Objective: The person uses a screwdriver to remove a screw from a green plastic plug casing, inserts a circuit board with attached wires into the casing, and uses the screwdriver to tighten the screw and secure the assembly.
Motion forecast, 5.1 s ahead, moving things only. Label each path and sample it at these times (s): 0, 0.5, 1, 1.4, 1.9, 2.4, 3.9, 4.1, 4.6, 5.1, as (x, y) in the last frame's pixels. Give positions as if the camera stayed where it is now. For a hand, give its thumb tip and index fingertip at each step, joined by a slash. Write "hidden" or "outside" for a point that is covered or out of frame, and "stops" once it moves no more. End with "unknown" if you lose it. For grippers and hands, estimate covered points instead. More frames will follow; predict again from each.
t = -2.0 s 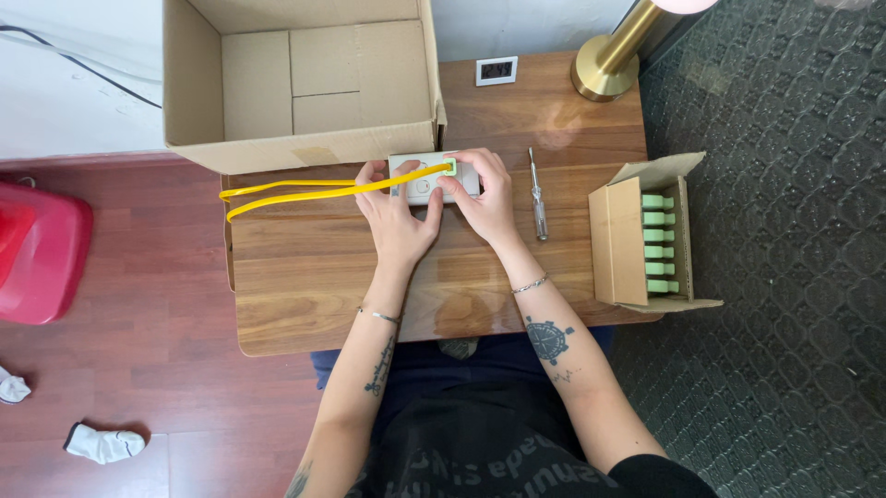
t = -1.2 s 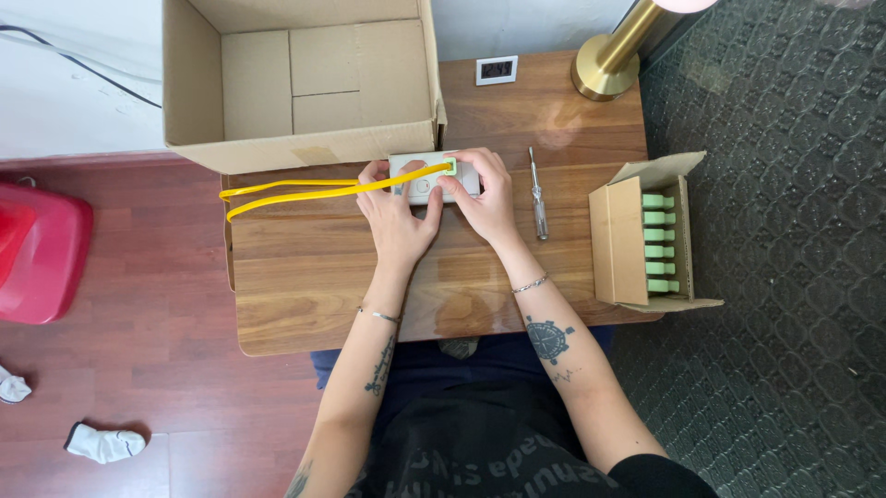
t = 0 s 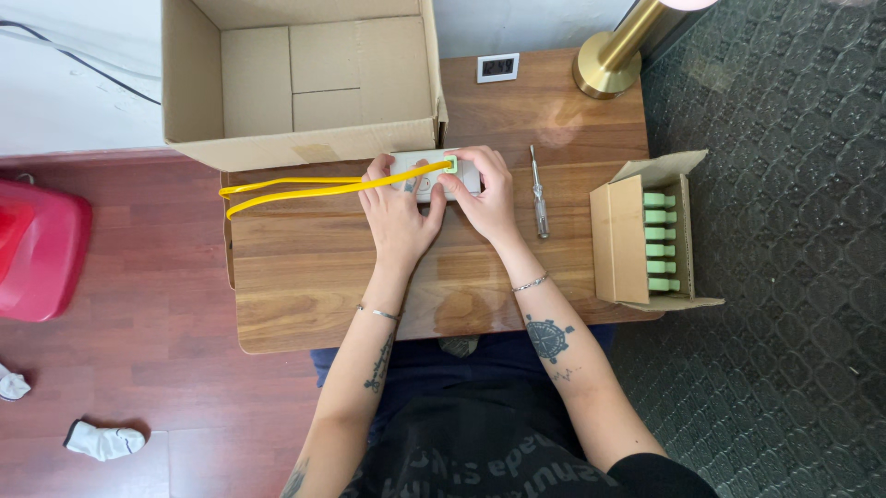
yellow cable: (332, 191) (332, 191) (332, 191) (332, 191) (332, 191) (332, 191) (334, 198) (332, 212) (336, 234) (331, 233)
green plug cover: (450, 167) (450, 167) (450, 167) (450, 167) (450, 167) (450, 167) (446, 172) (448, 181) (471, 236) (474, 239)
green plug base: (451, 163) (451, 163) (451, 163) (451, 163) (451, 163) (451, 163) (447, 168) (448, 178) (469, 238) (474, 240)
left hand: (441, 187)/(424, 166) (440, 187)/(425, 166) (440, 185)/(427, 162) (418, 178)/(401, 156) (429, 178)/(405, 155) (432, 177)/(414, 154) (442, 187)/(418, 154) (439, 189)/(417, 156) (468, 272)/(470, 270) (466, 249)/(467, 230)
right hand: (438, 173)/(446, 153) (438, 173)/(447, 153) (437, 173)/(447, 154) (438, 173)/(447, 153) (437, 174)/(447, 154) (437, 176)/(446, 153) (436, 183)/(444, 156) (441, 190)/(443, 162) (465, 249)/(469, 223) (493, 238)/(495, 217)

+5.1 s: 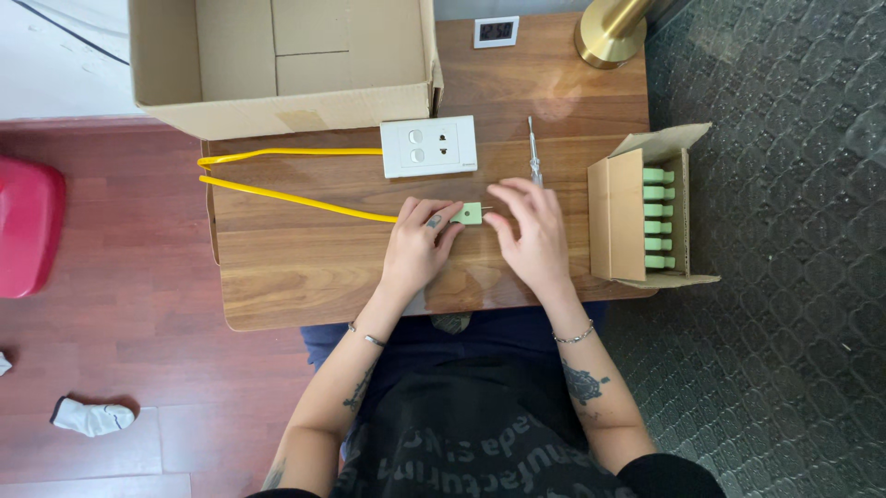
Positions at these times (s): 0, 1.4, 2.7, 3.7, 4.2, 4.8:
clear-handled screwdriver: (534, 163) (507, 187) (483, 197) stops
right hand: (487, 212)/(490, 190) (492, 184)/(513, 180) (482, 202)/(473, 187) (467, 205)/(480, 194) (468, 209)/(479, 187) (474, 209)/(471, 182)

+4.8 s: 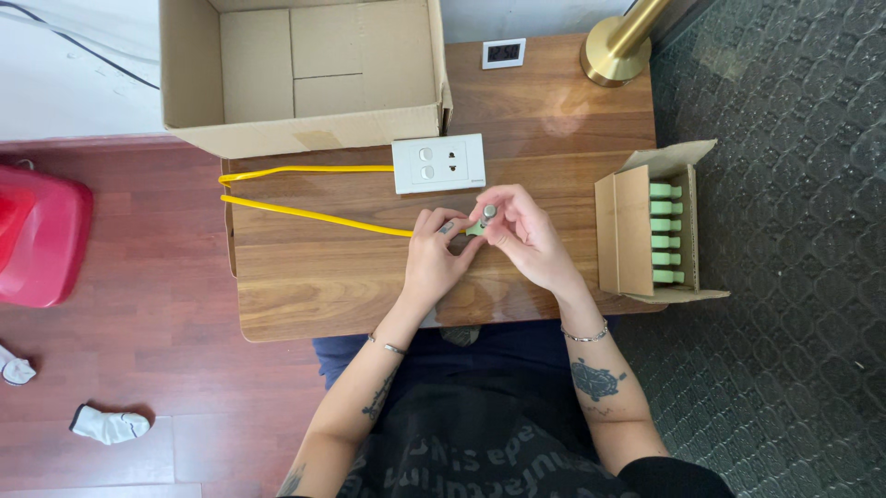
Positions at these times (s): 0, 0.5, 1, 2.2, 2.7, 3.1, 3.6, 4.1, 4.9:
clear-handled screwdriver: (486, 216) (491, 212) (494, 224) (490, 214) (493, 211) (496, 212) (525, 204) (545, 177) (543, 178)
right hand: (483, 226)/(479, 200) (490, 215)/(479, 208) (470, 236)/(488, 215) (495, 213)/(474, 207) (494, 214)/(478, 204) (486, 220)/(482, 203) (517, 203)/(519, 194) (545, 195)/(549, 193) (490, 244)/(491, 225)

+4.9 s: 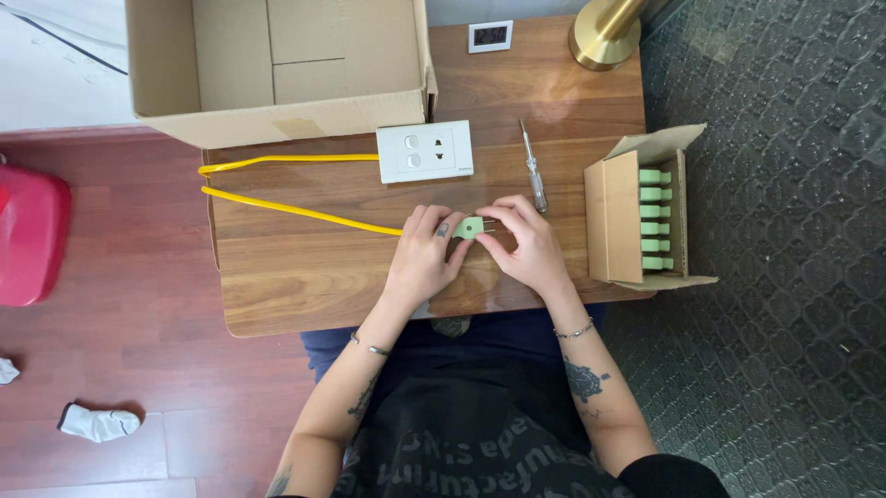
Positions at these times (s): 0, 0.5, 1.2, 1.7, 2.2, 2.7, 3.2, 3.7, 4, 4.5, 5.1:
green plug cover: (469, 227) (468, 229) (484, 201) (476, 208) (484, 197) stops
left hand: (467, 241)/(464, 217) (442, 240)/(446, 226) (437, 235)/(443, 233) stops
right hand: (479, 234)/(480, 214) (472, 241)/(474, 219) (493, 208)/(492, 193) (493, 212)/(480, 206) (501, 206)/(491, 201) (495, 219)/(494, 213) (490, 223)/(490, 224) (502, 215)/(503, 220) (503, 213)/(504, 216) (485, 235)/(485, 235) (497, 222)/(496, 225)

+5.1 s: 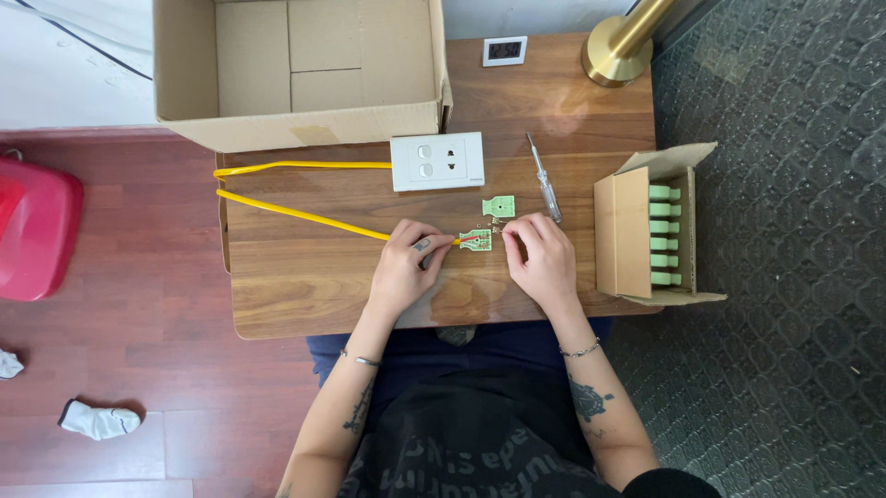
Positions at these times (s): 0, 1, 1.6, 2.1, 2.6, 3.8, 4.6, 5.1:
left hand: (446, 244)/(453, 242) (438, 233)/(442, 231) (432, 205)/(432, 201) (475, 251)/(468, 231) stops
right hand: (507, 232)/(506, 235) (488, 245)/(490, 232) (492, 241)/(493, 230) (507, 229)/(507, 230) (498, 240)/(498, 242) (518, 221)/(517, 222) (505, 233)/(503, 232) (504, 220)/(500, 208)

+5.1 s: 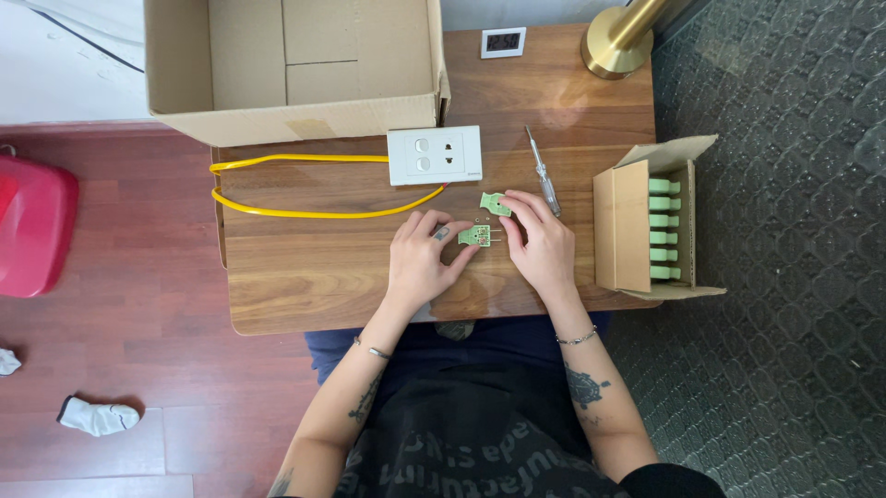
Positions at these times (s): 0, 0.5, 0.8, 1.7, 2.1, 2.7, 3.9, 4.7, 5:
green plug cover: (494, 203) (510, 205) (510, 203) (482, 237) stops
left hand: (474, 246)/(470, 227) (473, 248)/(471, 228) (473, 248)/(471, 229) (471, 253)/(471, 218) (469, 254)/(470, 218) (469, 248)/(470, 230) (453, 239)/(465, 227) (453, 234)/(452, 231) (465, 240)/(464, 236)
right hand: (503, 215)/(498, 203) (518, 212)/(517, 196) (512, 213)/(519, 196) (485, 248)/(489, 224) (479, 248)/(482, 228) (480, 251)/(482, 232) (484, 249)/(493, 245) stops

